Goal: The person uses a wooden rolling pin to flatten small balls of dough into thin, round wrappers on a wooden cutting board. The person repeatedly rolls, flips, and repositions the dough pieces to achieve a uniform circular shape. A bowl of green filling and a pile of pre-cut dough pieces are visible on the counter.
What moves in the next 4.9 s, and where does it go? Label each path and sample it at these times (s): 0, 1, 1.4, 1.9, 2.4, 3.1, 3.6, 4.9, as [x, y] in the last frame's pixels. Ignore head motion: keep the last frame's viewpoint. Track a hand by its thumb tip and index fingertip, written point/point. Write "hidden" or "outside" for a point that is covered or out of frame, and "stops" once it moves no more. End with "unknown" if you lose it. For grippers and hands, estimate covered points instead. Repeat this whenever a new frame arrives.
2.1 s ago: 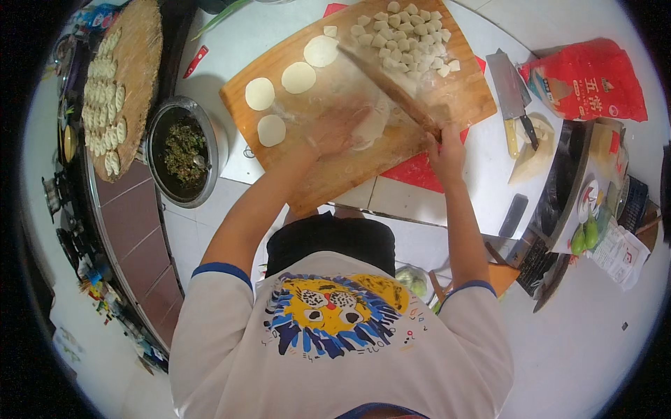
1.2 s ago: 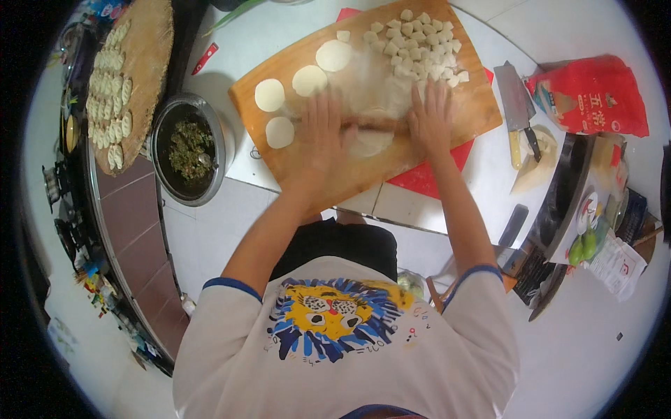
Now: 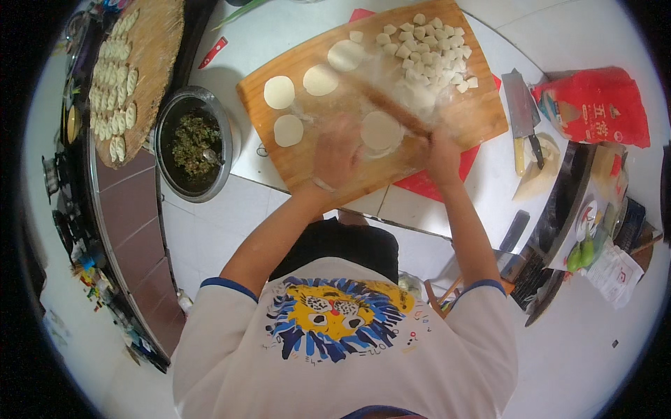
wooden rolling pin: [386, 104] [440, 83] [445, 89] [427, 95] [432, 94] [406, 92] [420, 94] [389, 127]
piece of white dough: [356, 37] [360, 34] hidden hidden hidden [396, 133] stops
round dough wrapper: [320, 80] [320, 80] [320, 80] [320, 80] [320, 80] [319, 80] [302, 62] [302, 62]
left hand: [363, 149]/[362, 120] [367, 53]/[365, 31] [393, 128]/[393, 120] [402, 139]/[395, 119] [407, 127]/[397, 94] [343, 117]/[336, 88] [372, 97]/[365, 65] [365, 117]/[362, 83]
right hand: [417, 140]/[427, 134] [447, 143]/[446, 144] [449, 151]/[449, 147] [438, 153]/[440, 148] [441, 149]/[444, 146] [423, 146]/[426, 143] [432, 149]/[435, 146] [416, 151]/[424, 133]

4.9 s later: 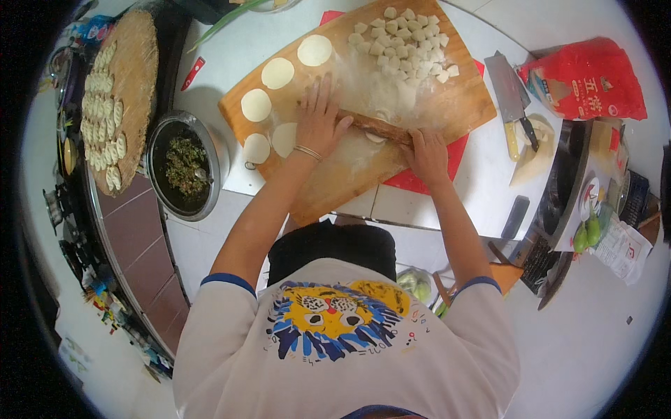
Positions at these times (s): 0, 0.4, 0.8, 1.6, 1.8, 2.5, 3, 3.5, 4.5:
wooden rolling pin: [373, 126] [371, 108] [387, 109] [364, 130] [377, 108] [379, 136] [373, 123] [381, 113] [425, 92]
piece of white dough: [375, 134] [390, 136] [377, 122] [377, 122] [377, 122] [377, 122] [377, 122] [377, 122] [351, 114]
left hand: [348, 119]/[340, 85] [389, 143]/[389, 135] [346, 121]/[337, 99] [340, 133]/[341, 104] [352, 89]/[347, 58] [347, 138]/[342, 108] [352, 117]/[341, 85] [356, 102]/[348, 71] [360, 143]/[361, 112]
right hand: [403, 147]/[410, 128] [410, 145]/[413, 148] [415, 148]/[424, 138] [395, 148]/[407, 121] [397, 134]/[405, 121] [414, 155]/[418, 140] [399, 124]/[408, 96] [405, 137]/[413, 122] [433, 142]/[437, 137]

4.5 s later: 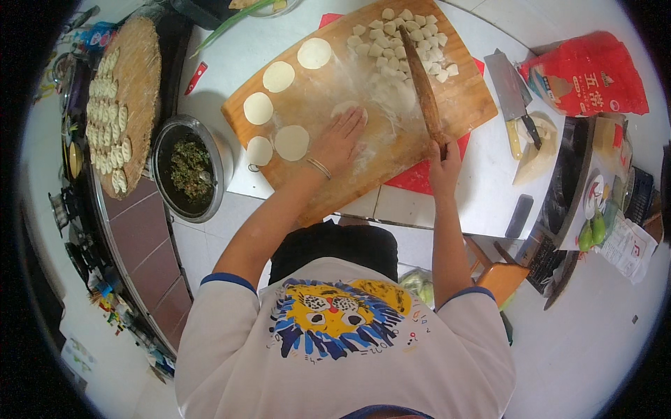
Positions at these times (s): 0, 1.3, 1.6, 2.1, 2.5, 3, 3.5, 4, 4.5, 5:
wooden rolling pin: [425, 92] [428, 96] [422, 98] [411, 101] [407, 104] [410, 108] [406, 117] [372, 150] [376, 138] [402, 128]
piece of white dough: [349, 116] [311, 95] stops
piece of white dough: hidden [387, 66] [387, 109] [371, 142] [378, 144] hidden hidden hidden [385, 152] [385, 152]
left hand: [361, 144]/[361, 114] [382, 88]/[389, 72] [381, 102]/[382, 94] [365, 149]/[365, 137] [378, 150]/[376, 133] [386, 146]/[381, 128] [387, 138]/[372, 108] [348, 150]/[344, 123] [355, 141]/[346, 112] [382, 157]/[379, 129]
right hand: [433, 142]/[437, 138] [433, 146]/[437, 142] [429, 149]/[434, 144] [422, 151]/[428, 145] [418, 154]/[425, 148] [419, 158]/[426, 152] [428, 159]/[439, 148] [403, 152]/[414, 125] [406, 160]/[411, 140] [436, 160]/[444, 146]

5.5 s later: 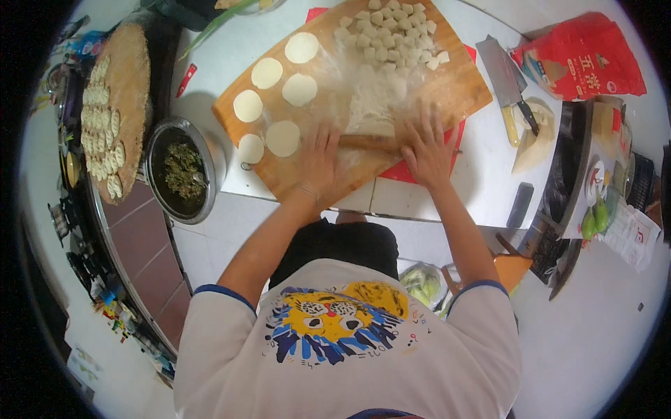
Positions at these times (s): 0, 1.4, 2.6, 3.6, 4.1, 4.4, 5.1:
wooden rolling pin: [375, 142] [405, 98] [372, 118] [438, 99] [432, 98] [423, 97] [402, 107]
piece of white dough: [374, 132] [381, 132] [375, 133] [414, 101] [436, 85] stops
piece of white dough: hidden hidden hidden hidden hidden [363, 64] [373, 138]
left hand: [343, 143]/[335, 112] [388, 151]/[386, 123] [347, 125]/[323, 98] [418, 145]/[416, 114] [379, 83]/[384, 69] [364, 93]/[367, 79] [374, 147]/[375, 133]
right hand: [407, 134]/[412, 104] [436, 140]/[443, 129] [393, 112]/[396, 81] [462, 142]/[455, 141] [456, 144]/[448, 143] [450, 142]/[442, 143] [434, 148]/[428, 148]

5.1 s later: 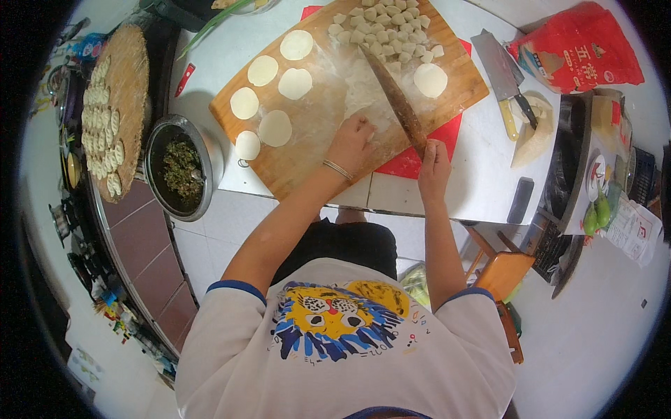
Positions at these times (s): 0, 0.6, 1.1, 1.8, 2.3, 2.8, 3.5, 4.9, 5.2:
wooden rolling pin: [398, 103] [399, 103] [400, 102] [399, 103] [401, 105] [407, 108] [363, 130] [403, 120] [374, 111]
left hand: [371, 143]/[372, 130] [377, 145]/[371, 132] [371, 141]/[370, 126] [360, 142]/[360, 124] [367, 137]/[365, 123] [390, 123]/[384, 94] [335, 137]/[321, 108] [367, 137]/[365, 111] [352, 112]/[342, 82]

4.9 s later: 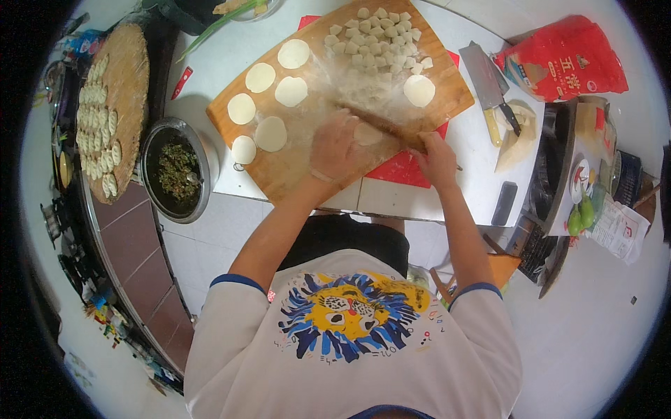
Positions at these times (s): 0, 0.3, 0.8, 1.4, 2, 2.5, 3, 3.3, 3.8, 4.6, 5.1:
wooden rolling pin: [392, 128] [366, 119] [372, 135] [361, 134] [370, 137] [360, 123] [369, 119] [387, 97] [357, 132] [400, 85] [404, 82]
piece of white dough: [368, 133] [364, 129] [364, 129] [364, 129] [364, 129] [364, 129] [364, 129] [367, 127] [358, 137] [370, 124] [293, 156]
left hand: [359, 143]/[357, 119] [344, 119]/[336, 91] [343, 127]/[334, 97] [338, 137]/[321, 113] [337, 148]/[327, 117] [337, 135]/[320, 106] [343, 114]/[322, 86] [387, 146]/[378, 115] [336, 142]/[320, 113] [376, 141]/[384, 121] [305, 165]/[306, 142]
right hand: [410, 151]/[417, 134] [391, 117]/[400, 92] [404, 121]/[413, 97] [395, 153]/[400, 139] [403, 145]/[406, 128] [387, 118]/[389, 92] [396, 136]/[401, 121] [417, 133]/[425, 125] [387, 129]/[391, 109] [420, 131]/[426, 123] [417, 128]/[421, 125]

